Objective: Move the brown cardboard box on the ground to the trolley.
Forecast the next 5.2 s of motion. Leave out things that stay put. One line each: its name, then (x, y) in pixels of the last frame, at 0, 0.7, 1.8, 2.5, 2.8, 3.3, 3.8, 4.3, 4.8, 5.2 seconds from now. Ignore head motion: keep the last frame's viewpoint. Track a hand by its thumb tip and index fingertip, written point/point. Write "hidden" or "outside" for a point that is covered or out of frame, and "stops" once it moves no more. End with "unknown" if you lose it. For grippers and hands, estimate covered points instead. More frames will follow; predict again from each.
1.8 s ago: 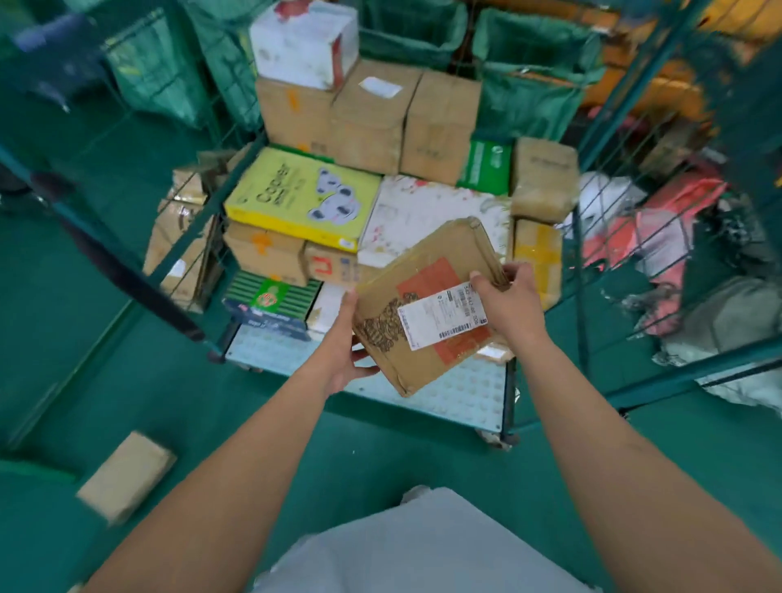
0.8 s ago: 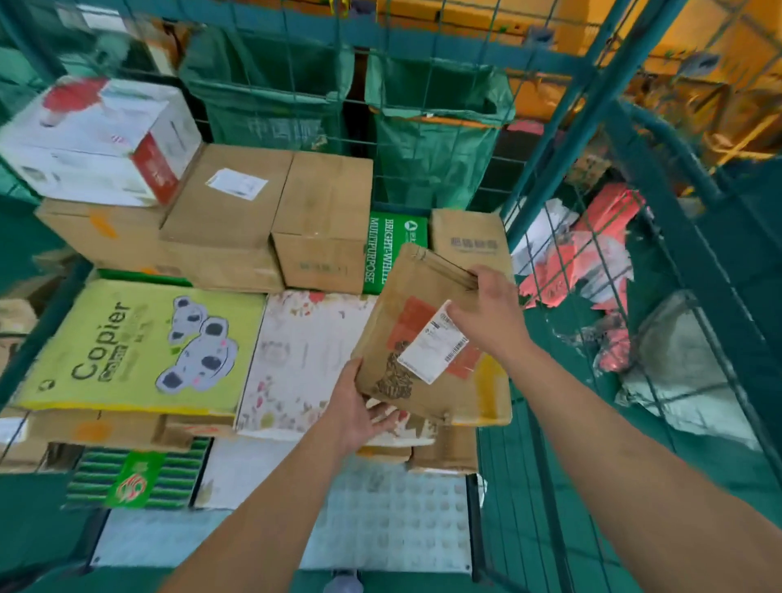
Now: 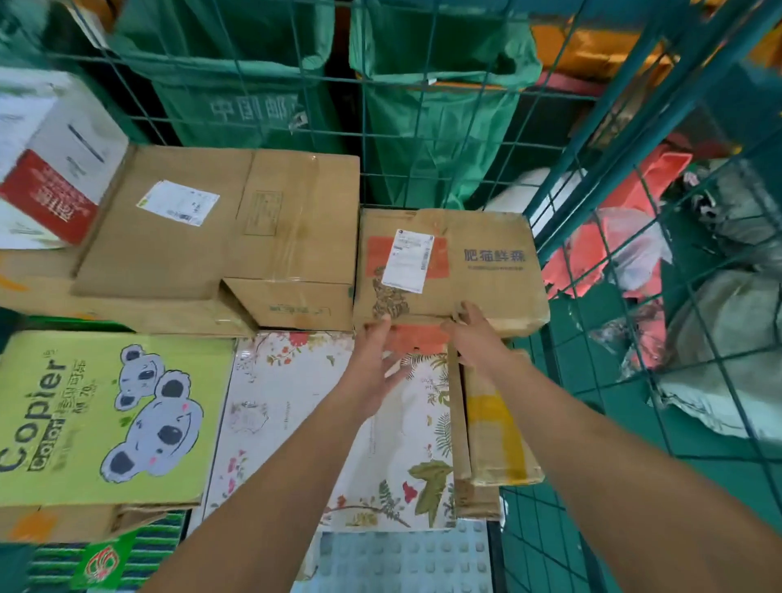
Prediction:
brown box with orange print: (403, 275) (403, 255) (402, 272) stops
left hand: (391, 317)/(393, 328) (397, 310)/(386, 304) outside unknown
right hand: (442, 323)/(462, 303) (428, 341)/(439, 327) outside unknown

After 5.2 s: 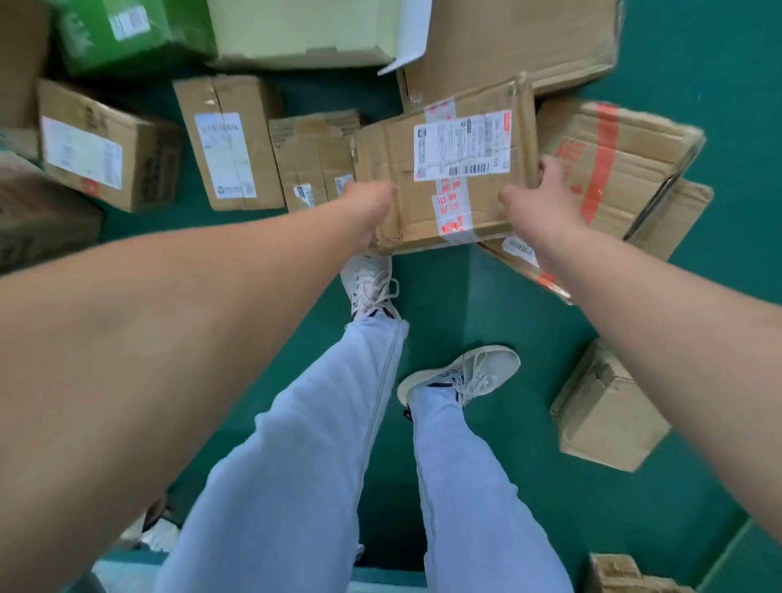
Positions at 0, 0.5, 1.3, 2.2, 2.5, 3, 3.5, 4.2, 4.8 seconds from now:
flat brown box with red-and-white tape: (446, 168) (442, 215) hidden hidden outside outside outside outside outside
left hand: (393, 188)/(364, 195) (362, 239)/(328, 251) unknown
right hand: (506, 187)/(535, 163) (516, 238)/(572, 211) unknown

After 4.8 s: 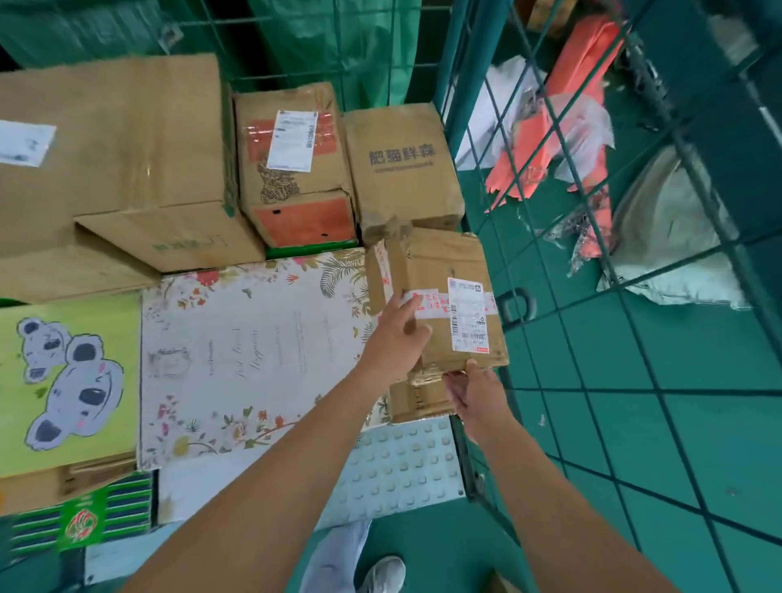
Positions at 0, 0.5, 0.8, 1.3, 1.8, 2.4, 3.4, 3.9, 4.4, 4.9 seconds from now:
flat brown box with red-and-white tape: (440, 300) (443, 293) (445, 290) (427, 287) (433, 297) (435, 431) hidden hidden hidden hidden
left hand: (427, 322)/(421, 292) (416, 322)/(417, 288) (412, 318)/(418, 288) (401, 339)/(395, 301) (413, 359)/(406, 322) outside/(509, 586) outside outside outside outside
right hand: (466, 368)/(457, 367) (469, 360)/(460, 362) (468, 360)/(458, 366) (446, 346)/(439, 352) (442, 376)/(442, 370) outside outside outside outside outside

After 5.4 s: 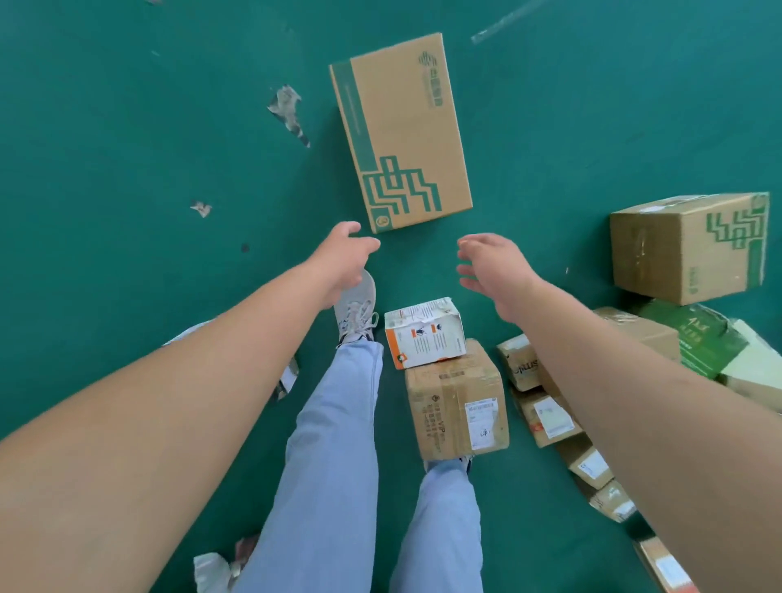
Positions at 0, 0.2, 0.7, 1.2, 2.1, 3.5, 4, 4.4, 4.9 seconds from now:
brown postal box with green print: (401, 132) (401, 132) (408, 157) (438, 310) outside outside outside outside outside
left hand: (372, 241)/(356, 225) (381, 222)/(352, 206) (394, 218)/(355, 216) (406, 341)/(347, 325) unknown
right hand: (470, 248)/(459, 246) (460, 223)/(467, 215) (447, 212)/(465, 206) (519, 336)/(549, 270) unknown

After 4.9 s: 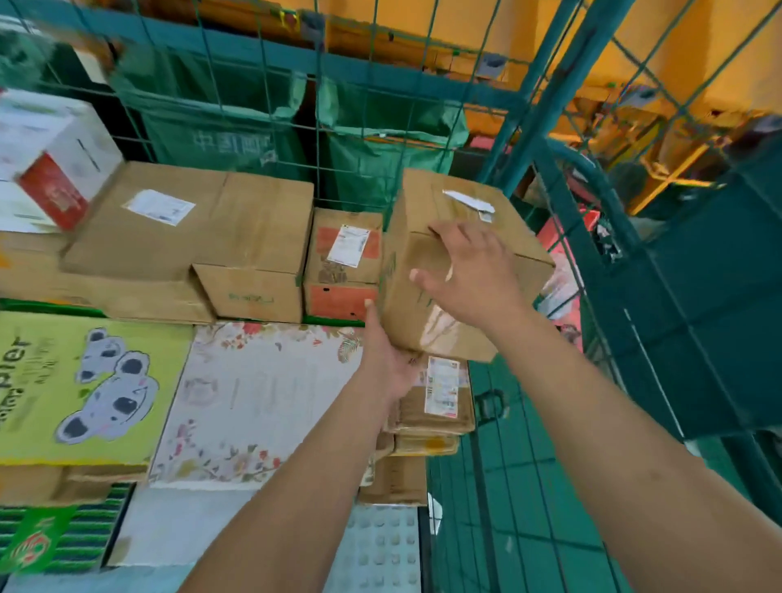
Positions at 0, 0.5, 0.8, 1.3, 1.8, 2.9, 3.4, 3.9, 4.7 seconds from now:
brown postal box with green print: (458, 263) (444, 244) (445, 228) (445, 229) (446, 257) hidden hidden hidden hidden
left hand: (372, 298)/(410, 317) (415, 268)/(395, 278) (409, 261)/(397, 266) (404, 265)/(395, 273) (438, 400)/(429, 400) unknown
right hand: (416, 268)/(435, 226) (440, 310)/(447, 273) (451, 304)/(466, 269) (451, 318)/(463, 283) (433, 431)/(449, 390) unknown

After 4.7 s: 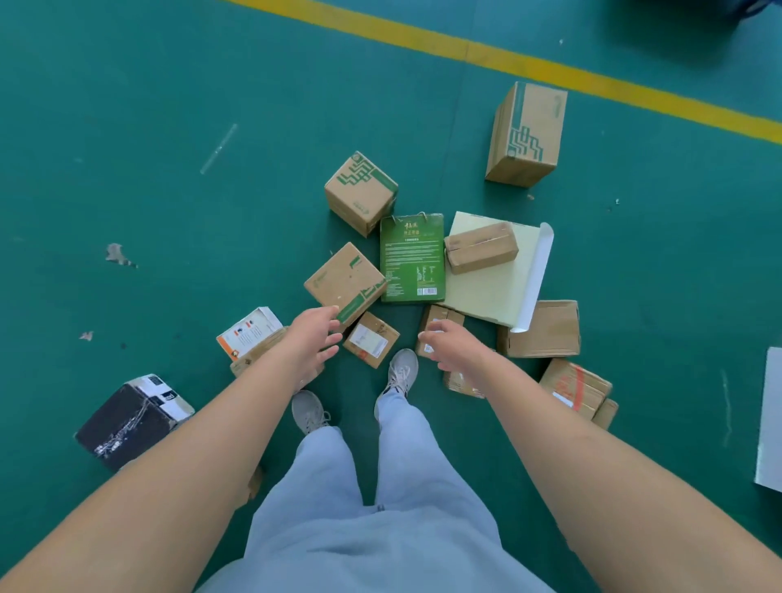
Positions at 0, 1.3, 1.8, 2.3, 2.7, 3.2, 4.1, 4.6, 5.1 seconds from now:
brown postal box with green print: (527, 133) (527, 133) (527, 133) (523, 135) (527, 151) (633, 188) (654, 524) outside outside
left hand: (338, 310)/(334, 313) (622, 32)/(616, 38) (547, 97)/(539, 104) (522, 145)/(515, 147) (534, 127)/(515, 128) (670, 115)/(640, 121) outside/(778, 524) outside outside
right hand: (422, 335)/(428, 329) (647, 93)/(636, 107) (577, 121)/(570, 130) (553, 151)/(564, 159) (565, 137)/(571, 148) (709, 137)/(711, 173) outside outside outside

